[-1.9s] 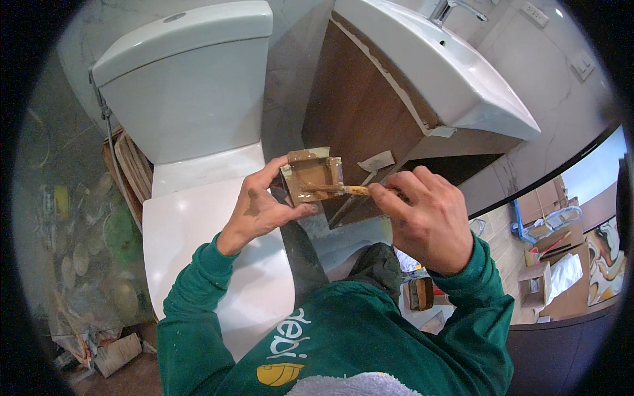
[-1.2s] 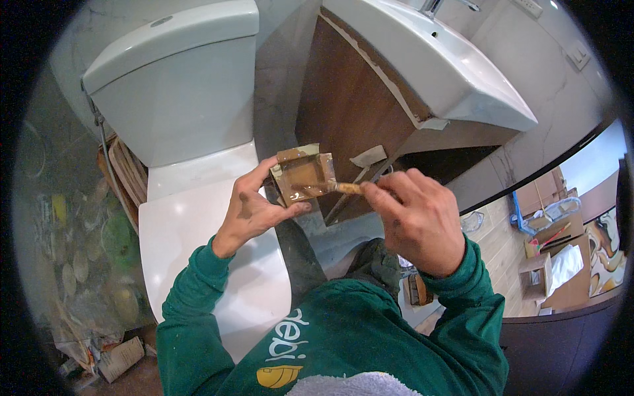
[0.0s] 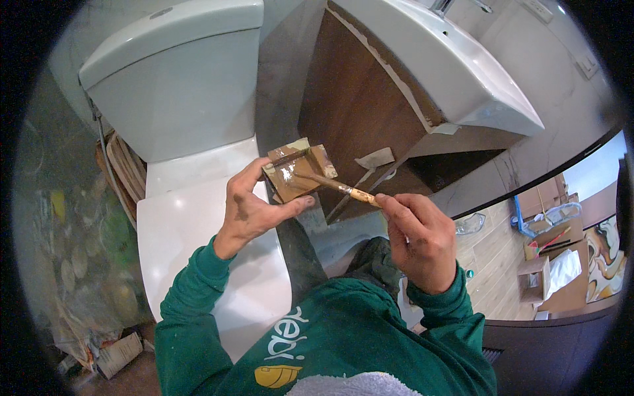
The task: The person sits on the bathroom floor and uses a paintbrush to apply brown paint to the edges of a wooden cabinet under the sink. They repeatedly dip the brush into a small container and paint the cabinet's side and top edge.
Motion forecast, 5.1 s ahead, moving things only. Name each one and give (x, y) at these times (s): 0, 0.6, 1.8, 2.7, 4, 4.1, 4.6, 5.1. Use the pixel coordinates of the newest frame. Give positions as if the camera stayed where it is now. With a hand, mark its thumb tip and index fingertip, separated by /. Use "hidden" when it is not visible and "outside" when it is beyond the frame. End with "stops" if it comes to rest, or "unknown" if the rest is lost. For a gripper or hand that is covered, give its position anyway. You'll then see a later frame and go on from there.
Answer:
small square paint container: (297, 171) (294, 169) (279, 161) (277, 156) (282, 194) (263, 187) (236, 182) (243, 185)
thin wooden paintbrush: (347, 190) (350, 201) (337, 189) (321, 181) (386, 251) (375, 257) (319, 211) hidden
left hand: (309, 202)/(288, 157) (303, 195)/(280, 158) (292, 185)/(264, 149) (289, 180)/(262, 145) (292, 211)/(273, 186) (273, 202)/(254, 180) (251, 199)/(221, 180) (256, 205)/(224, 178)
right hand: (394, 217)/(384, 196) (396, 229)/(387, 213) (381, 218)/(371, 201) (358, 209)/(349, 199) (395, 278)/(386, 270) (386, 278)/(378, 272) (321, 224)/(320, 223) (296, 191)/(296, 185)

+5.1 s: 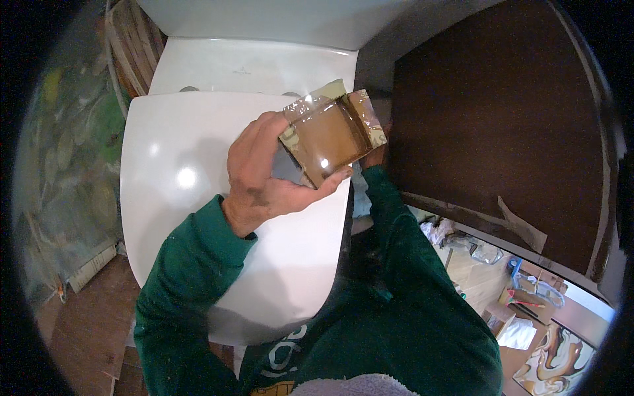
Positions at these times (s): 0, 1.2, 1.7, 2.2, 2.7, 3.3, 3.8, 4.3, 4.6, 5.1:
small square paint container: (332, 135) (333, 134) (335, 133) (335, 132) (328, 132) (323, 123) (315, 122) stops
thin wooden paintbrush: hidden hidden hidden hidden (369, 140) (474, 97) (535, 29) (509, 1) outside outside
left hand: (336, 172)/(304, 111) (336, 177)/(303, 110) (340, 171)/(307, 111) (341, 169)/(307, 109) (335, 169)/(307, 113) (330, 155)/(306, 110) (325, 155)/(302, 110) stops
right hand: (357, 131)/(360, 123) (373, 93)/(379, 87) (367, 94)/(368, 92) (361, 113)/(363, 110) (371, 151)/(369, 152) (467, 107)/(460, 93) (538, 28)/(526, 22) outside outside outside

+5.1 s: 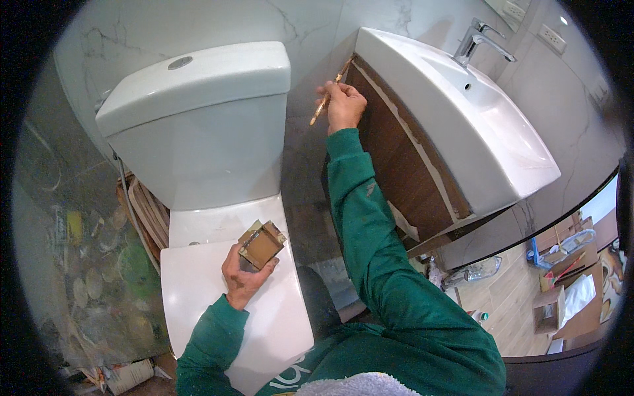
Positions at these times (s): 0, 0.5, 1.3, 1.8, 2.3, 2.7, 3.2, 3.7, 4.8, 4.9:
thin wooden paintbrush: (331, 90) (331, 94) (332, 87) (335, 88) (336, 89) (339, 92) (341, 96) (343, 101) (340, 109) (337, 106)
right hand: (329, 80)/(330, 83) (329, 85)/(331, 88) (330, 78)/(331, 80) (332, 80)/(333, 82) (334, 81)/(335, 84) (336, 84)/(337, 86) (340, 85)/(341, 89) (343, 91)/(342, 94) (339, 100)/(339, 103) (337, 97)/(336, 100)

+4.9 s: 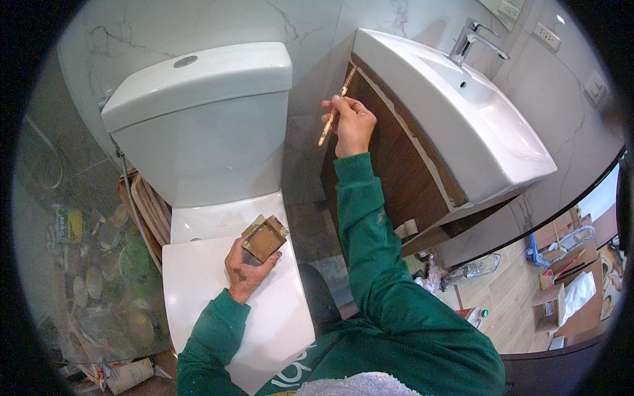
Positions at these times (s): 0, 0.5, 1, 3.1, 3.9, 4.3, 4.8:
thin wooden paintbrush: (337, 104) (346, 108) (350, 114) (332, 88) (334, 88) stops
right hand: (337, 95)/(336, 99) (346, 98)/(345, 100) (350, 105)/(350, 106) (329, 77)/(329, 79) unknown

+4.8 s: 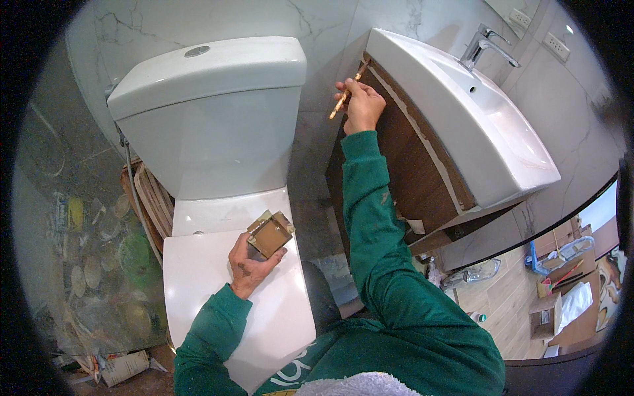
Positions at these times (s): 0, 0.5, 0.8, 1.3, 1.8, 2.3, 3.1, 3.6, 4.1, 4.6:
thin wooden paintbrush: (349, 89) (351, 94) (353, 96) (356, 101) (360, 106) (362, 114) (354, 173) (373, 184) (371, 164) (362, 145)
left hand: (283, 251)/(260, 230) (283, 251)/(260, 231) (283, 251)/(260, 231) (283, 251)/(260, 231) (283, 251)/(260, 231) (283, 250)/(260, 230) (279, 246)/(258, 224) (275, 245)/(257, 225) stops
right hand: (349, 79)/(348, 81) (353, 82)/(351, 85) (354, 84)/(353, 88) (357, 91)/(356, 93) (361, 95)/(360, 97) (363, 103)/(363, 104) (345, 183)/(346, 172) (358, 191)/(359, 180) (357, 169)/(360, 160) (351, 148)/(354, 140)

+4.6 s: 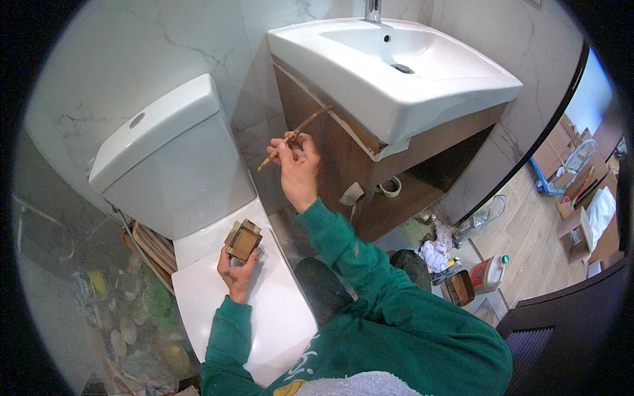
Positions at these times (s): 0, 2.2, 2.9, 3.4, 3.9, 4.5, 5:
thin wooden paintbrush: (292, 136) (281, 121) (277, 118) (274, 117) (271, 113) (270, 111) (278, 165)
right hand: (282, 143)/(285, 135) (274, 125)/(276, 119) (270, 121)/(273, 116) (267, 119)/(269, 115) (267, 114)/(269, 110) (266, 111)/(268, 109) (276, 179)/(278, 168)

